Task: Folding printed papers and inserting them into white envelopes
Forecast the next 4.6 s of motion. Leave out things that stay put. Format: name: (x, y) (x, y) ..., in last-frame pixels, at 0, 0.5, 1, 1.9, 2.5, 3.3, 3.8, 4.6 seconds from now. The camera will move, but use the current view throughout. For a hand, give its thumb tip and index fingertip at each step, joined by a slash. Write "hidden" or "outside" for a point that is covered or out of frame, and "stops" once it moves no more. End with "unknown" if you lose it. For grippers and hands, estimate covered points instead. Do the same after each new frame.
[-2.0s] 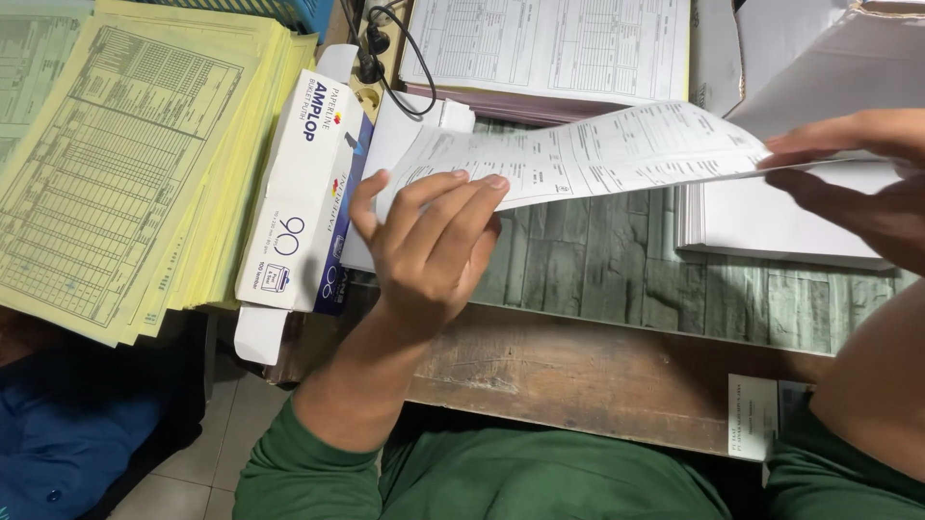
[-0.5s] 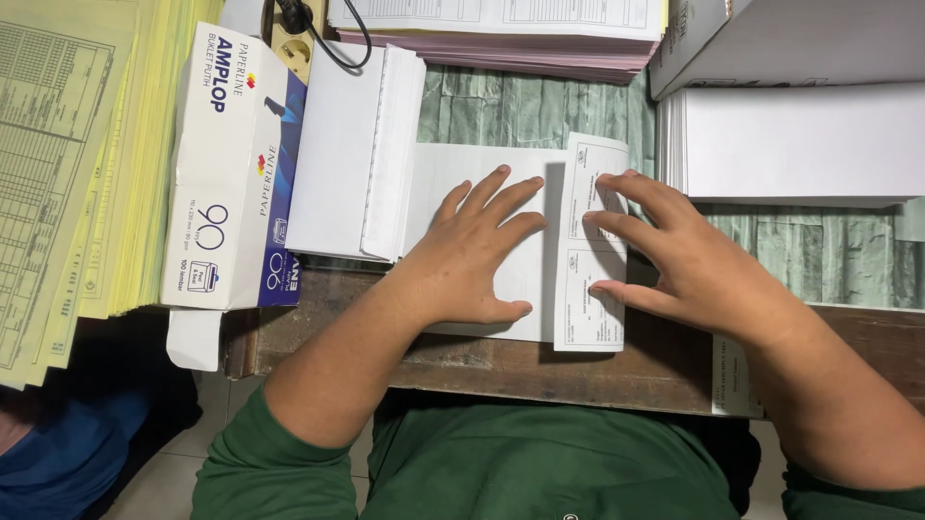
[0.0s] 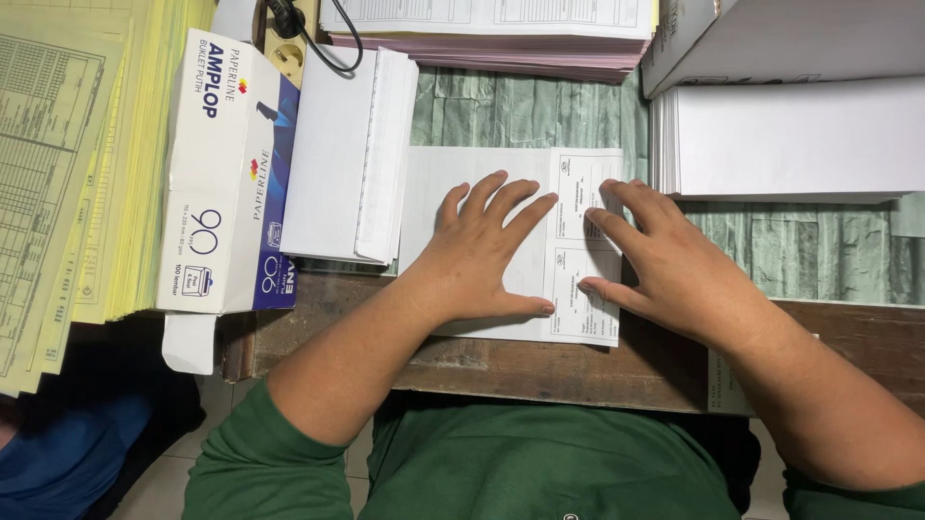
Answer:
white printed paper form: (513, 243) (513, 244) (513, 243) (512, 242) (515, 239) (517, 233) (534, 182) (538, 249)
left hand: (552, 313)/(553, 198) (551, 317)/(551, 193) (552, 315)/(551, 191) (553, 315)/(549, 193) (554, 317)/(545, 195) (561, 297)/(544, 162) (444, 406)/(416, 251) (532, 289)/(547, 216)
right hand: (588, 287)/(589, 214) (608, 307)/(604, 227) (624, 264)/(612, 209) (658, 395)/(628, 349) (556, 262)/(602, 201) (612, 239)/(634, 175) (654, 201)/(671, 195) (605, 241)/(584, 228)

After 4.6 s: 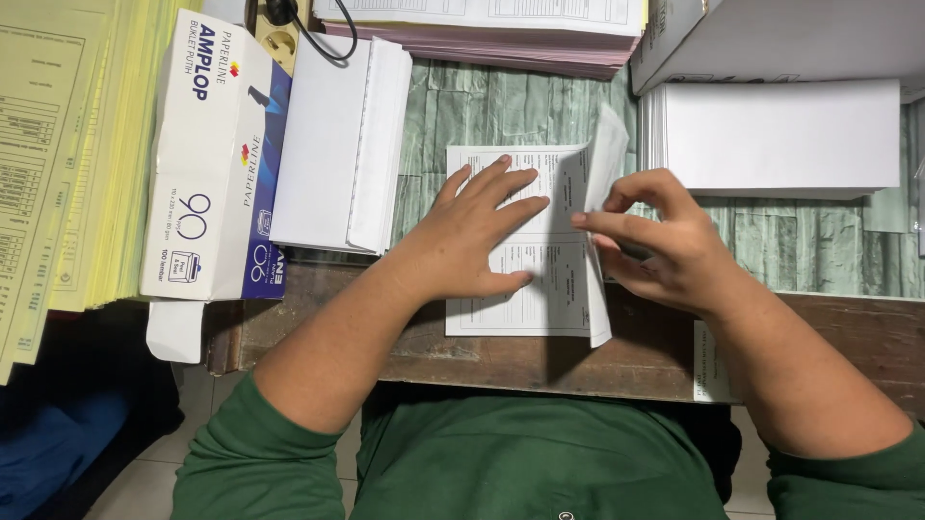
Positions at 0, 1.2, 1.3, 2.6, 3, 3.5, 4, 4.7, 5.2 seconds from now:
white printed paper form: (532, 240) (517, 239) (519, 235) (517, 236) (520, 230) (551, 181) (535, 204) (529, 222) (554, 221)
left hand: (525, 280)/(540, 208) (535, 317)/(535, 168) (535, 327)/(538, 164) (530, 344)/(540, 160) (530, 339)/(541, 152) (559, 229)/(488, 93) (441, 112)/(479, 112) (499, 164)/(452, 141) (523, 237)/(534, 199)
right hand: (598, 232)/(578, 218) (567, 242)/(572, 185) (560, 238)/(568, 179) (551, 314)/(559, 198) (577, 245)/(608, 148) (610, 208)/(636, 135) (602, 205)/(610, 214) (590, 246)/(568, 227) (593, 253)/(591, 241)

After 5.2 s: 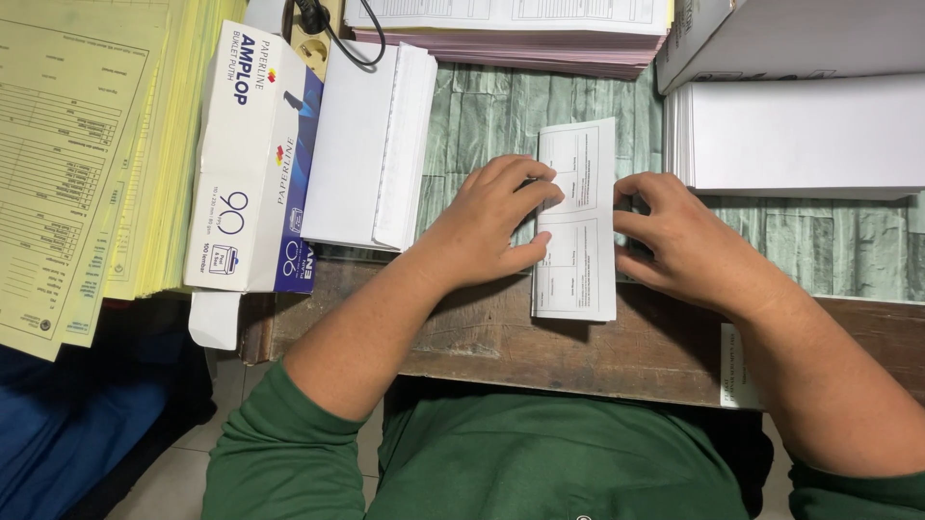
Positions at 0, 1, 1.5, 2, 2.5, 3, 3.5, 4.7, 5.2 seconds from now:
white printed paper form: (575, 220) (571, 239) (580, 236) (581, 198) (590, 202) (588, 247) stops
white envelope: (809, 134) (809, 134) (809, 134) (819, 133) (862, 115) (652, 135) (585, 131) (559, 188) (554, 168)
left hand: (544, 235)/(555, 198) (541, 340)/(572, 168) (573, 322)/(585, 187) (582, 262)/(599, 191) (587, 250)/(600, 172) (551, 208)/(553, 166) (482, 135)/(474, 105) (575, 222)/(569, 205) (556, 179)/(535, 150)
right hand: (615, 252)/(613, 241) (591, 263)/(584, 232) (716, 200)/(717, 165) (794, 194)/(772, 173) outside (730, 178)/(744, 164) (685, 191)/(708, 134) (599, 253)/(598, 160) (643, 233)/(607, 227)

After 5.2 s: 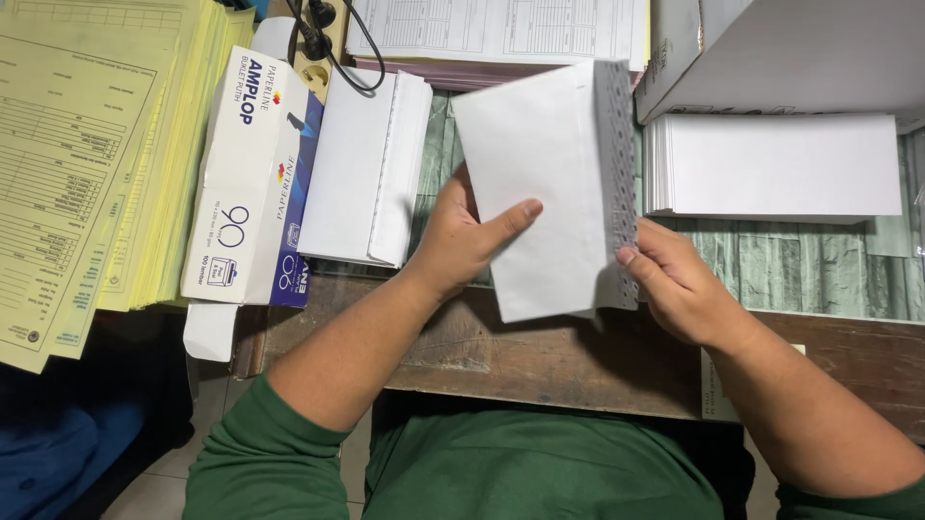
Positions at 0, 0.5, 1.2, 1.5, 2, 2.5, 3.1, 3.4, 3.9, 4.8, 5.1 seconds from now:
white printed paper form: (574, 264) (574, 264) (574, 264) (574, 264) (574, 264) (574, 264) (574, 264) (574, 264) (574, 264) (601, 266) (619, 262)
white envelope: (542, 191) (563, 211) (578, 212) (580, 212) (578, 217) (584, 213) (582, 233) (572, 245) (579, 247) (489, 174) (490, 175)
left hand: (544, 201)/(524, 173) (583, 279)/(472, 113) (572, 271)/(525, 135) (551, 264)/(509, 127) (557, 265)/(511, 127) (570, 277)/(534, 136) (537, 228)/(548, 152) (545, 241)/(564, 164) (555, 306)/(571, 178) (506, 207)/(458, 115) (509, 208)/(461, 115)
right hand: (625, 253)/(591, 246) (587, 288)/(569, 285) (592, 257)/(589, 232) (607, 234)/(617, 181) (611, 229)/(593, 208) (573, 263)/(591, 222) (595, 260)/(597, 256) (565, 314)/(546, 278) (549, 342)/(564, 299) (568, 301)/(545, 252) (572, 289)/(589, 254)

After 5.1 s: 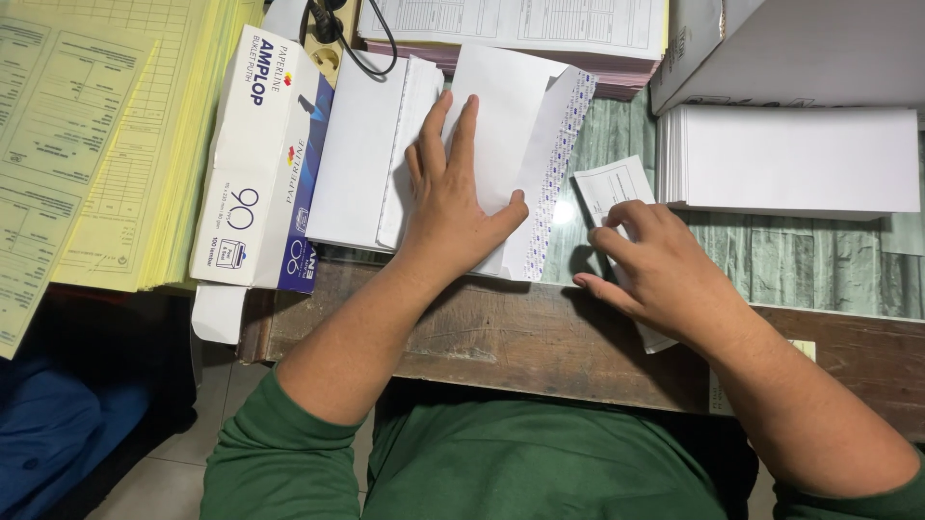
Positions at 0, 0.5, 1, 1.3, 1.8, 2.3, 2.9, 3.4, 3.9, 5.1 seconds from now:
white printed paper form: (630, 254) (642, 268) (661, 282) (698, 217) (607, 194) (611, 207) (634, 191) (631, 198) (656, 215) (647, 220)
white envelope: (503, 162) (515, 163) (514, 166) (518, 175) (526, 182) (534, 167) (543, 163) (559, 158) (576, 166) (591, 175)
left hand: (520, 198)/(474, 100) (524, 201)/(483, 102) (527, 200)/(481, 103) (531, 202)/(479, 113) (541, 205)/(491, 119) (548, 207)/(494, 105) (557, 216)/(495, 111) (570, 225)/(506, 111) (576, 237)/(516, 115) (587, 243)/(529, 122)
right hand: (581, 281)/(599, 246) (609, 293)/(631, 209) (629, 292)/(645, 182) (705, 221)/(720, 163) (629, 249)/(632, 242) (624, 222)/(652, 163) (628, 216)/(649, 165) (625, 222)/(635, 191) (648, 221)/(659, 179) (636, 217)/(640, 196)

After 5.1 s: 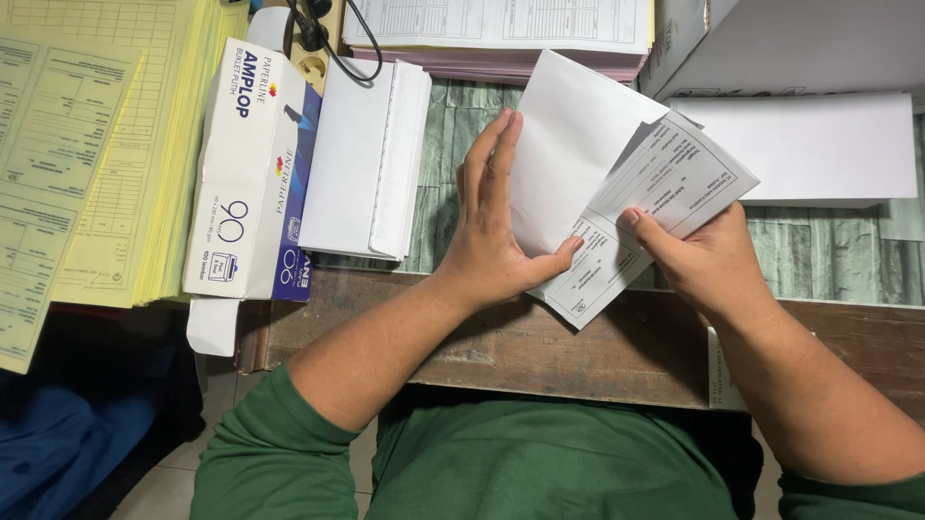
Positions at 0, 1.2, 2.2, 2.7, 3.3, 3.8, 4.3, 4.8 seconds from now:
white printed paper form: (640, 217) (639, 222) (652, 200) (637, 203) (637, 206) (639, 208) (631, 212) (627, 222)
white envelope: (581, 173) (579, 176) (555, 167) (561, 165) (564, 165) (577, 169) (574, 187) (586, 205)
left hand: (581, 241)/(515, 123) (579, 243)/(515, 126) (568, 220)/(486, 111) (573, 225)/(491, 114) (574, 229)/(491, 118) (587, 244)/(505, 124) (545, 197)/(486, 111) (534, 194)/(537, 142)
right hand: (629, 213)/(633, 192) (631, 212)/(631, 188) (643, 214)/(656, 176) (628, 214)/(633, 188) (631, 214)/(629, 197) (625, 216)/(634, 199) (641, 209)/(639, 167) (625, 216)/(618, 169)

